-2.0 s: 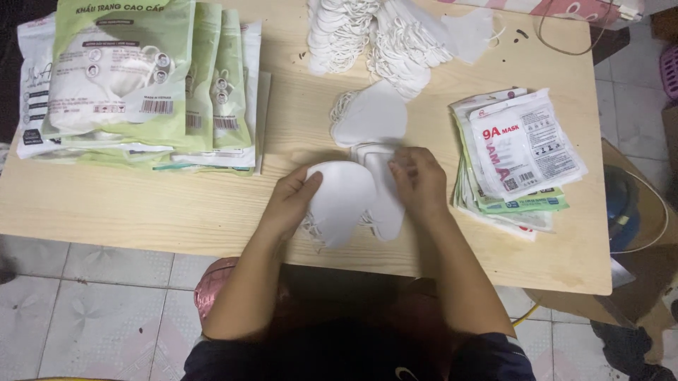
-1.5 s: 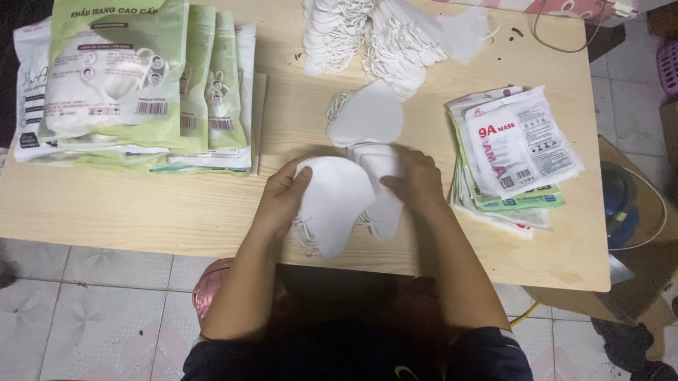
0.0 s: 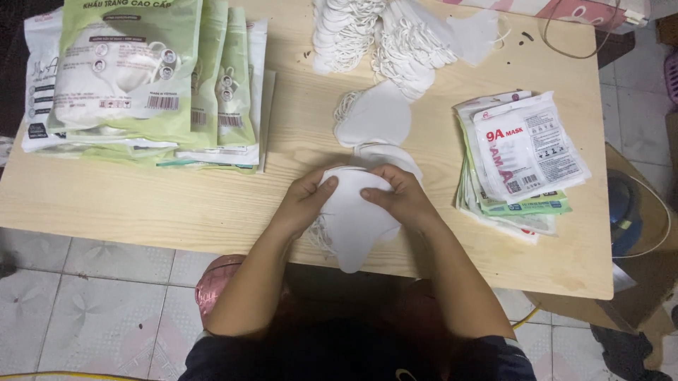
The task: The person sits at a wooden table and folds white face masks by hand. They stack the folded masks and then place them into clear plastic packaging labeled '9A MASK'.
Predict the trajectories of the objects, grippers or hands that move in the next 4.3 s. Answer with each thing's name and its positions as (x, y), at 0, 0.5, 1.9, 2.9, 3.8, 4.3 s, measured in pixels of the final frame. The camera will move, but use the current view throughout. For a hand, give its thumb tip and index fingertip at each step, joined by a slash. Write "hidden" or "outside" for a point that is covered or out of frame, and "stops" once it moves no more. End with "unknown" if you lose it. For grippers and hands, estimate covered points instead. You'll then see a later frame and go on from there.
white face mask: (390, 162) (390, 162) (358, 217) hidden hidden hidden
white face mask: hidden hidden (388, 158) (388, 178) (365, 200) hidden
left hand: (333, 177)/(343, 164) (321, 173)/(328, 159) (330, 173)/(338, 166) (322, 170)/(327, 159) (325, 170)/(336, 166) (328, 172)/(335, 166)
right hand: (362, 192)/(365, 180) (393, 169)/(396, 158) (373, 186)/(374, 180) (392, 176)/(404, 144) (381, 173)/(384, 170) (392, 163)/(391, 159)

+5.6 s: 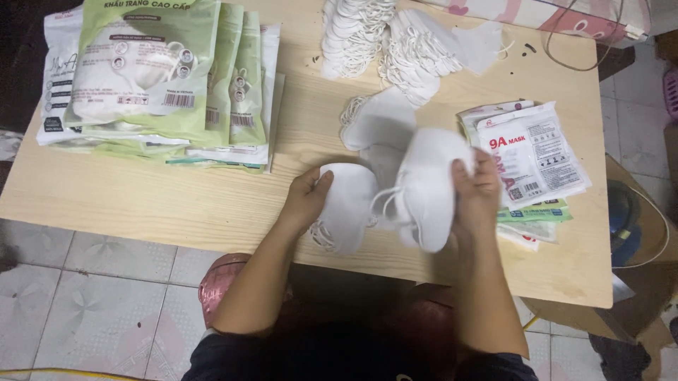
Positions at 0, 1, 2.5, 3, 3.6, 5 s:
white face mask: (432, 187) (352, 208) hidden hidden hidden hidden
white face mask: hidden hidden (389, 173) (389, 173) (391, 180) (355, 206)
left hand: (327, 172)/(334, 169) (328, 171)/(345, 179) (333, 177)/(348, 173) stops
right hand: (459, 161)/(467, 151) (380, 191)/(378, 189) (378, 185)/(381, 180) (400, 171)/(407, 163) (392, 184)/(419, 147) (380, 184)/(383, 186)

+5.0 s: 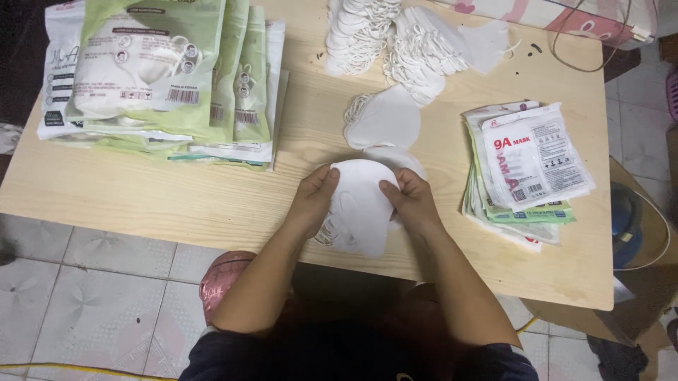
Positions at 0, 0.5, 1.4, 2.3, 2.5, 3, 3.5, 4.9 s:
white face mask: (398, 163) (398, 163) (430, 168) (357, 202) hidden hidden hidden hidden
white face mask: hidden hidden hidden (397, 164) (393, 181) (396, 179) (397, 179) (362, 206)
right hand: (384, 183)/(387, 184) (401, 170)/(406, 164) (459, 161)/(462, 160) (387, 177)/(386, 177) (404, 171)/(409, 153) (402, 180)/(426, 149) (420, 159)/(425, 156) (389, 180)/(392, 177)

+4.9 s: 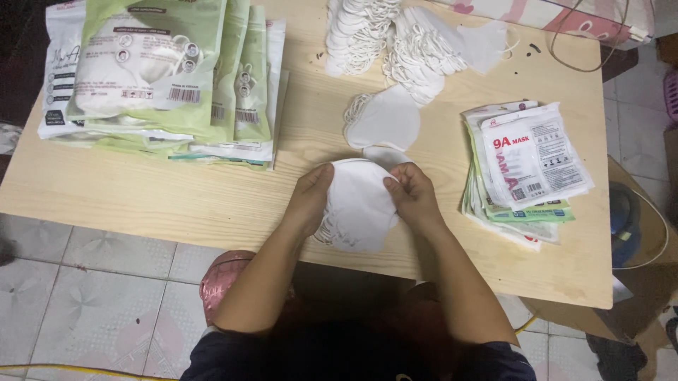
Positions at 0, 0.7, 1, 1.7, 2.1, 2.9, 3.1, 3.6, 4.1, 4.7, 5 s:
white face mask: hidden (393, 179) (394, 179) (405, 191) (361, 202) hidden hidden hidden hidden hidden hidden
white face mask: hidden hidden hidden hidden (391, 160) (393, 176) (394, 175) (441, 153) (366, 202) hidden hidden
left hand: (327, 167)/(343, 168) (333, 170)/(342, 165) (335, 170)/(343, 165) (334, 173)/(343, 169) (333, 166)/(347, 167) (337, 173)/(344, 167) (337, 173)/(343, 167) (335, 173)/(342, 169) (336, 169)/(345, 167) (339, 174)/(346, 171) (341, 174)/(347, 170)
right hand: (389, 179)/(392, 176) (404, 175)/(422, 160) (408, 173)/(418, 163) (427, 164)/(433, 165) (389, 180)/(391, 181) (401, 180)/(418, 160) (397, 180)/(413, 164) (472, 156)/(476, 155) (393, 182)/(395, 183) (399, 178)/(414, 159) (399, 178)/(414, 159)

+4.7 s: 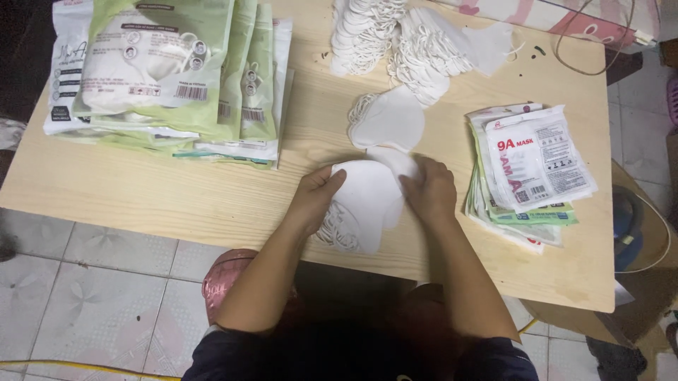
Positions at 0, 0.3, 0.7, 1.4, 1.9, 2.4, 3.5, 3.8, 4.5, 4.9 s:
stack of white face masks: (361, 205) (362, 205) (360, 206) (356, 209) (357, 209) (354, 205) (379, 202) (383, 201) (381, 198) (335, 203)
white face mask: (395, 173) (395, 173) (396, 174) (374, 206) (361, 208) hidden hidden hidden hidden hidden
white face mask: hidden hidden hidden hidden (396, 165) (392, 173) (423, 190) (398, 193) (385, 194) hidden
left hand: (342, 173)/(349, 171) (344, 174)/(351, 170) (344, 173)/(351, 168) (339, 173)/(347, 170) (344, 171)/(350, 171) (339, 176)/(341, 167) (374, 165)/(376, 157) (362, 160)/(368, 156) (349, 161)/(362, 162) (298, 168)/(307, 163)
right hand: (403, 178)/(418, 159) (403, 178)/(418, 160) (408, 179)/(414, 169) (395, 190)/(399, 175) (375, 195)/(381, 179) (398, 182)/(412, 160) (445, 177)/(463, 152) (424, 176)/(430, 158) (413, 173)/(413, 174) (439, 166)/(443, 162)

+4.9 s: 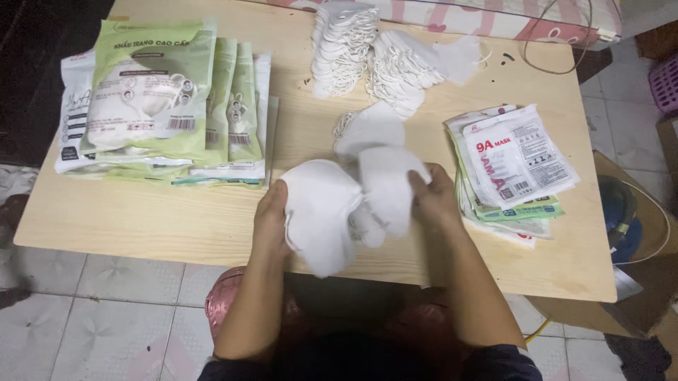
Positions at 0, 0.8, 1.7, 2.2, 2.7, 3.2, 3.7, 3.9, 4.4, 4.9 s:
stack of white face masks: (320, 214) (315, 251) (330, 276) (347, 209) (359, 203) (345, 214) (346, 225) (341, 228) (334, 226) (332, 227)
white face mask: (389, 190) (374, 187) stops
left hand: (282, 183)/(291, 178) (279, 238)/(292, 235) (275, 233)/(298, 217) (331, 191)/(328, 173) (348, 190)/(345, 165) (322, 191)/(329, 172) (326, 195)/(341, 191) (312, 191)/(326, 200) (311, 187)/(333, 191) (314, 188)/(334, 191)
right hand: (416, 170)/(419, 166) (322, 264)/(322, 245) (336, 255)/(331, 247) (393, 183)/(386, 165) (360, 200)/(364, 184) (346, 220)/(351, 209) (347, 227)/(351, 219) (354, 244)/(351, 214) (360, 226)/(352, 211) (357, 225)/(353, 201)

